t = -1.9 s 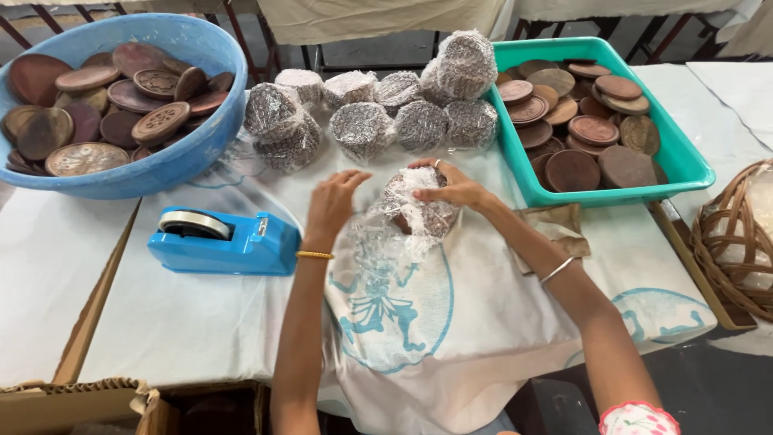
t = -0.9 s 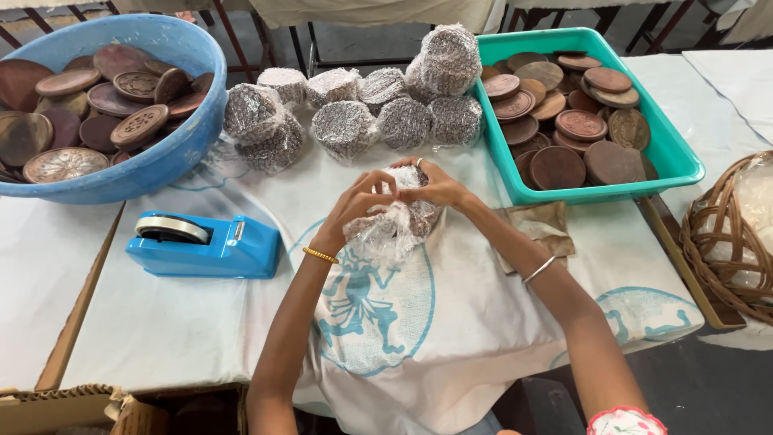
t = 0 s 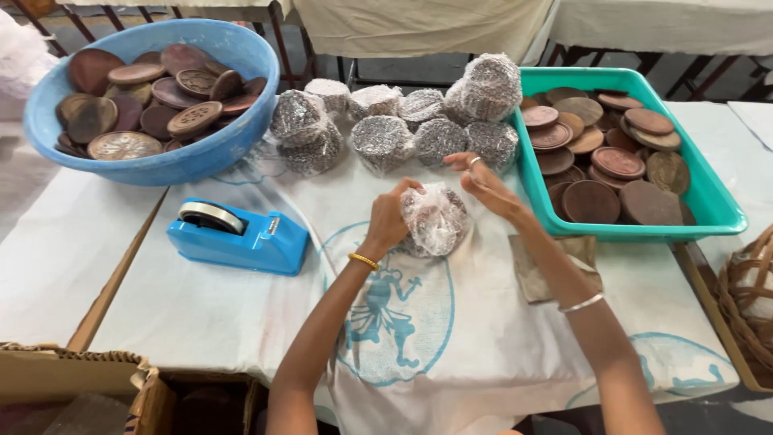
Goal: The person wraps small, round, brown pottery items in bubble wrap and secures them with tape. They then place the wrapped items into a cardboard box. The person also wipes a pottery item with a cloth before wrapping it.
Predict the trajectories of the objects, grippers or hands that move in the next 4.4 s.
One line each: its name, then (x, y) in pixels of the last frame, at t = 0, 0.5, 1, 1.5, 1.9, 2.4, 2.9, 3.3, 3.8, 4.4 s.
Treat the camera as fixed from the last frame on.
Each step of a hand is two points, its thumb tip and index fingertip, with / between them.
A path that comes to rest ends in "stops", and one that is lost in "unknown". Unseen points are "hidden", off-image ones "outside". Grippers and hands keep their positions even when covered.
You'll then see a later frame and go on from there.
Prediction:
left hand: (433, 207)/(420, 189) (428, 202)/(418, 193) (427, 193)/(417, 198) (428, 197)/(416, 201) (424, 192)/(415, 197) (425, 209)/(417, 183) (417, 206)/(416, 193) (434, 208)/(434, 191) (441, 217)/(434, 186) (440, 196)/(432, 182)
right hand: (461, 180)/(447, 163) (422, 249)/(439, 207) (445, 202)/(439, 192) (458, 183)/(477, 185) (423, 232)/(450, 204) (445, 209)/(443, 197) (449, 196)/(445, 200) (455, 194)/(452, 199) (445, 206)/(466, 186) (456, 196)/(463, 196)

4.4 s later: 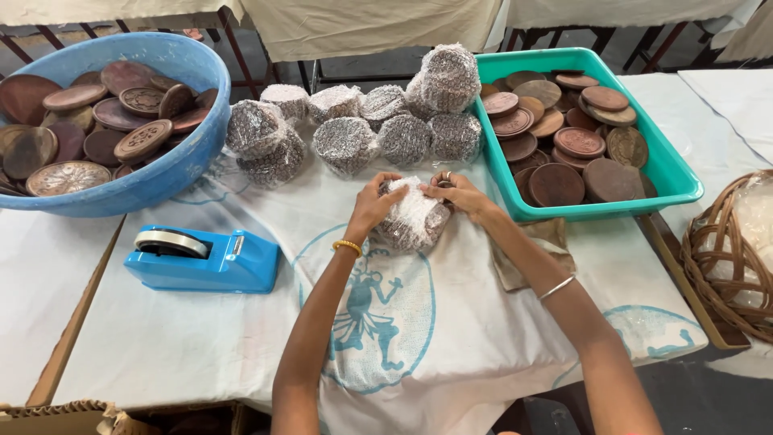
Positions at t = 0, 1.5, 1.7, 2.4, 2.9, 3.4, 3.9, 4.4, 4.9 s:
bubble-wrapped brown pot: (413, 215) (430, 204) (432, 204) (432, 205) (425, 210) (425, 212) stops
left hand: (407, 190)/(398, 177) (438, 207)/(437, 186) (441, 209)/(440, 187) (439, 210)/(440, 187) (436, 213)/(436, 191) (436, 213)/(433, 191) (424, 193)/(425, 184) (413, 182)/(410, 178) (414, 184)/(406, 175)
right hand: (423, 188)/(430, 187) (227, 223)/(254, 234) (223, 207)/(237, 217) (305, 224)/(321, 218) (400, 148)/(404, 162) (438, 179)/(447, 190) (429, 194)/(450, 200) (426, 198)/(453, 203) (439, 201)/(456, 211)

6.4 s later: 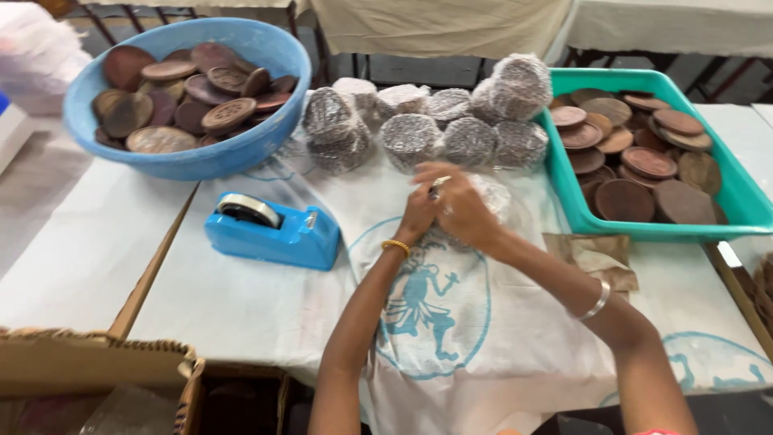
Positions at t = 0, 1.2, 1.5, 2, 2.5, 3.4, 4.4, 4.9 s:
bubble-wrapped brown pot: (481, 208) (477, 208) (478, 210) (473, 217) stops
left hand: (453, 191)/(449, 176) (457, 188)/(452, 172) (447, 190)/(441, 174) (484, 214)/(485, 199) (480, 214)/(477, 193) stops
right hand: (427, 201)/(421, 186) (361, 218)/(370, 207) (404, 173)/(409, 177) (502, 169)/(510, 182) (482, 196)/(507, 193) (493, 194)/(493, 184) (492, 196)/(490, 197) (497, 209)/(493, 193)

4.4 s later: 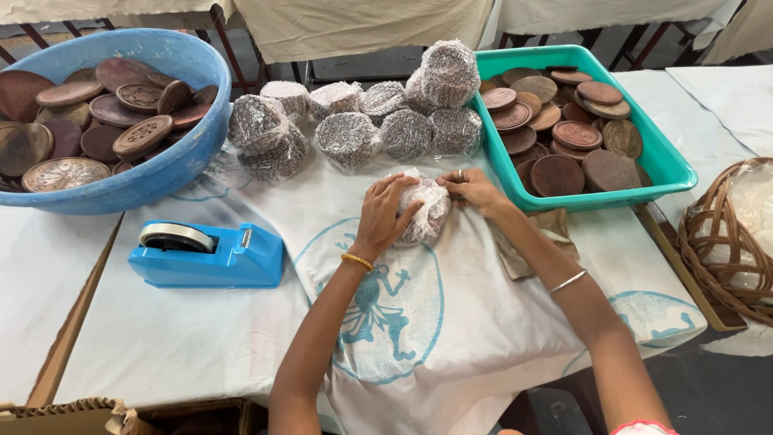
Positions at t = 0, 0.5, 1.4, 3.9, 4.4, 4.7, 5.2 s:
bubble-wrapped brown pot: (420, 210) (420, 208) (419, 209) (407, 221) stops

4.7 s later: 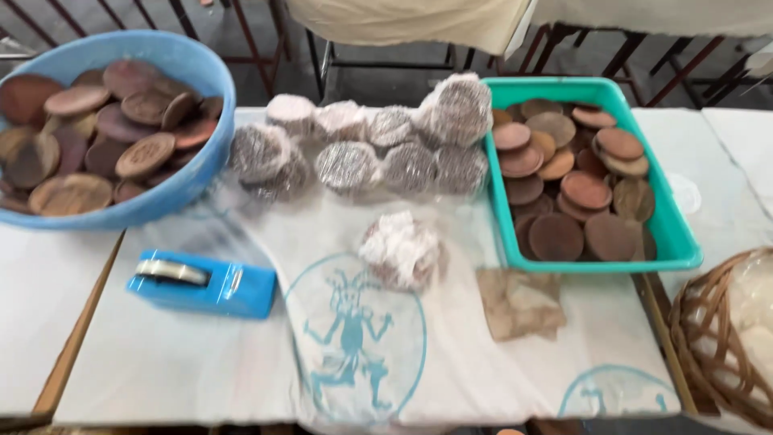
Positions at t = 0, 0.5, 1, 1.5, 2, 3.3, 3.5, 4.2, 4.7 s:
bubble-wrapped brown pot: (401, 250) (401, 250) (378, 316) (382, 318) (384, 326) (378, 192) (375, 193) (382, 181) (382, 181)

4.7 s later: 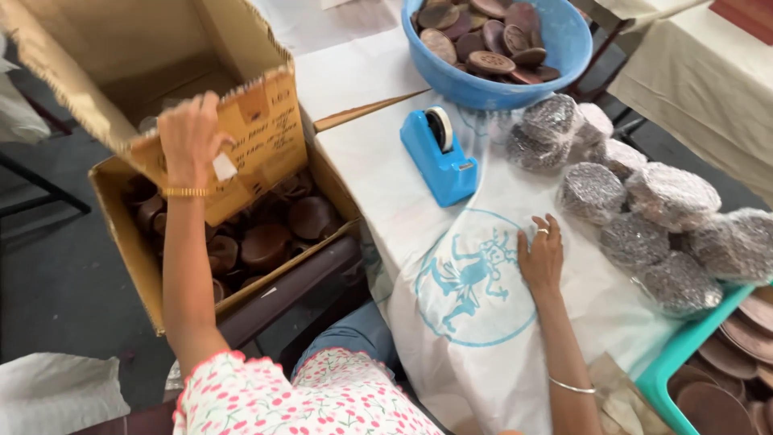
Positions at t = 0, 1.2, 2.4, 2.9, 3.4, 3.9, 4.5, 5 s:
brown pottery bowl: hidden hidden (337, 227) (580, 234) (585, 249) (581, 239) (571, 237) (581, 233)
stained brown cloth: (618, 399) (618, 399) (618, 399) (618, 399) (636, 384) (632, 284) (617, 206) (604, 205)
open cardboard box with plastic wrap: (167, 91) (202, 104) (202, 104) (202, 104) hidden hidden hidden hidden
left hand: (235, 135)/(209, 112) (320, 231)/(316, 201) (352, 248)/(329, 222) (558, 283)/(582, 249) (565, 292)/(578, 266) (575, 269)/(571, 257) (564, 227)/(565, 232) (561, 214)/(559, 227)
right hand: (520, 232)/(534, 219) (521, 241)/(530, 231) (524, 240)/(532, 229) (500, 289)/(518, 276) (608, 380)/(647, 387) (631, 310)/(647, 290) (595, 240)/(598, 220) (581, 235)/(596, 219)

